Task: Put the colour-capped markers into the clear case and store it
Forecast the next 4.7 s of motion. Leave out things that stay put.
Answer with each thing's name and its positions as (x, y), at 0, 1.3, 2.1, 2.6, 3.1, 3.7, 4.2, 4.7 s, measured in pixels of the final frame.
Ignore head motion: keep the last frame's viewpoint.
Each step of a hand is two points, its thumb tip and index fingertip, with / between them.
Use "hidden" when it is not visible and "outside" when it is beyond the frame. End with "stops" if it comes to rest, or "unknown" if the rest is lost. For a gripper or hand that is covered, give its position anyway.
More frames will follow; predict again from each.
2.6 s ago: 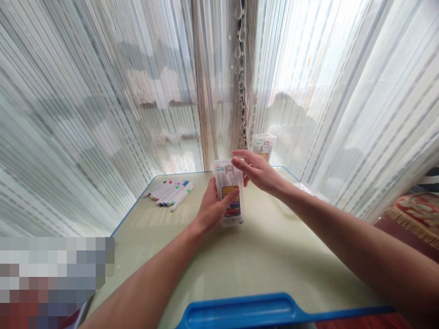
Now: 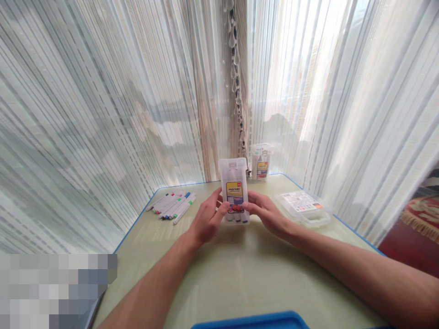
tall clear marker box with yellow label: (235, 191) (232, 200) (228, 198) (227, 197) (227, 196) (228, 204) (226, 203) (232, 202)
left hand: (229, 203)/(230, 190) (220, 191)/(232, 186) (215, 188)/(226, 184) (213, 187)/(228, 185) (212, 188)/(227, 183) (215, 192)/(231, 192) (223, 196)/(228, 194) (225, 195)/(231, 184)
right hand: (242, 204)/(233, 197) (232, 231)/(231, 206) (229, 230)/(231, 204) (228, 230)/(233, 205) (227, 231)/(234, 204) (240, 224)/(225, 214) (231, 216)/(223, 217) (234, 227)/(228, 212)

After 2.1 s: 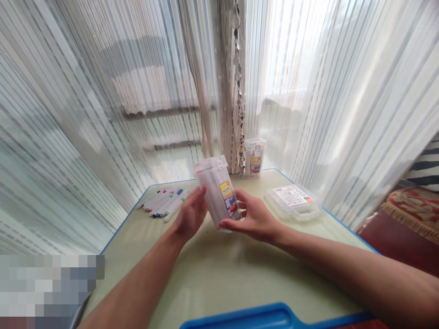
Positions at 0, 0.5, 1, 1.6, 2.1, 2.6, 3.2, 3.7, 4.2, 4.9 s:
left hand: (206, 184)/(218, 179) (204, 183)/(220, 180) (203, 183)/(219, 179) (206, 187)/(223, 187) (214, 192)/(220, 189) (216, 190)/(223, 179) (210, 185)/(211, 179) (219, 194)/(211, 183) (215, 191)/(219, 184) (217, 195)/(223, 185)
right hand: (221, 226)/(223, 199) (219, 226)/(225, 201) (219, 226)/(226, 200) (231, 219)/(217, 209) (222, 212)/(215, 213) (225, 222)/(220, 208) (224, 211)/(228, 190) (225, 219)/(229, 192) (229, 217)/(229, 191) (228, 212)/(226, 190)

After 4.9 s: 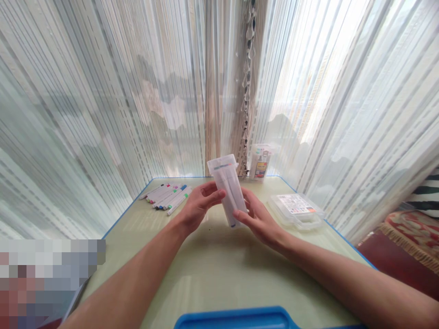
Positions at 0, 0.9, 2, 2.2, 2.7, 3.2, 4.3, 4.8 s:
tall clear marker box with yellow label: (228, 190) (234, 190) (236, 185) (237, 184) (232, 190) (234, 190) (288, 144) (288, 164)
left hand: (226, 192)/(230, 184) (230, 192)/(235, 190) (234, 206)/(230, 187) (234, 206)/(230, 186) (231, 196)/(231, 182) (229, 191)/(229, 196) (296, 156)/(275, 145) (292, 179)/(286, 168)
right hand: (235, 211)/(232, 189) (244, 214)/(235, 196) (234, 206)/(234, 189) (234, 207)/(235, 190) (236, 201)/(233, 192) (241, 188)/(230, 197) (300, 149)/(282, 150) (295, 171)/(285, 168)

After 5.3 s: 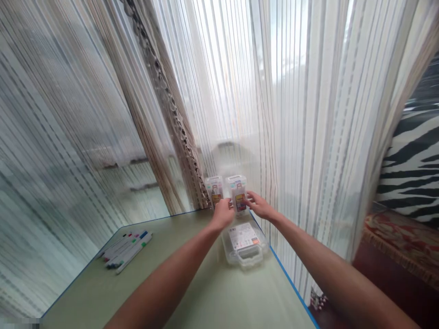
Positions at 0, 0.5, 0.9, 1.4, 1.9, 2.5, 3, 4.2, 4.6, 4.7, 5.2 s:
left hand: (238, 210)/(239, 202) (242, 213)/(242, 199) (241, 212)/(239, 197) (242, 209)/(239, 197) (242, 208)/(239, 197) (242, 208)/(238, 199) (243, 209)/(239, 199) (243, 209)/(238, 199) (242, 209)/(238, 200) (241, 209)/(238, 201) (214, 225)/(215, 214)

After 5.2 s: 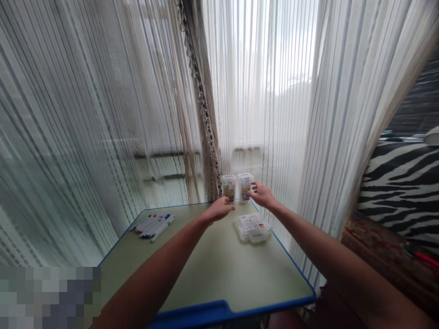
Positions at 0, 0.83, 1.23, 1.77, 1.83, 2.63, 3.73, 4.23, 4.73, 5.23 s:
flat clear case with handle: (252, 228) (252, 228) (252, 228) (252, 228) (252, 228) (252, 228) (216, 229) (213, 222) (199, 224) (210, 219)
left hand: (235, 208)/(234, 202) (194, 230)/(197, 228) (196, 231)/(199, 230) (195, 231)/(199, 230) (195, 231)/(199, 229) (197, 230)/(202, 230) (197, 228)/(199, 224) (194, 225)/(199, 215) (196, 218)/(185, 203) (204, 228)/(204, 212)

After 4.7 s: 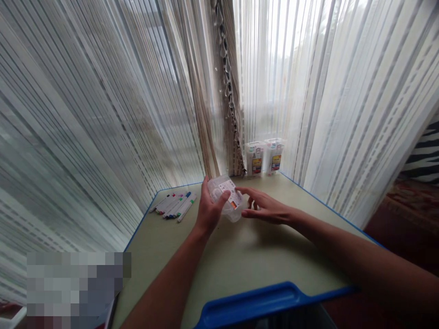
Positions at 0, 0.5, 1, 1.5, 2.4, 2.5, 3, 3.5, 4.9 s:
flat clear case with handle: (227, 198) (248, 192) (244, 193) (235, 197) (233, 204) (233, 204) (239, 201) (241, 203) (224, 234)
left hand: (227, 190)/(208, 176) (242, 200)/(236, 183) (238, 199)/(231, 187) (230, 195)/(226, 187) (217, 189)/(223, 189) (218, 189)/(224, 189) (220, 187)/(227, 189) (221, 188)/(228, 197) (227, 193)/(229, 204)
right hand: (242, 213)/(234, 190) (245, 195)/(248, 169) (250, 188)/(247, 179) (251, 186)/(245, 183) (248, 188)/(241, 185) (249, 186)/(242, 185) (255, 181)/(251, 190) (256, 182)/(254, 190) (235, 215)/(229, 200)

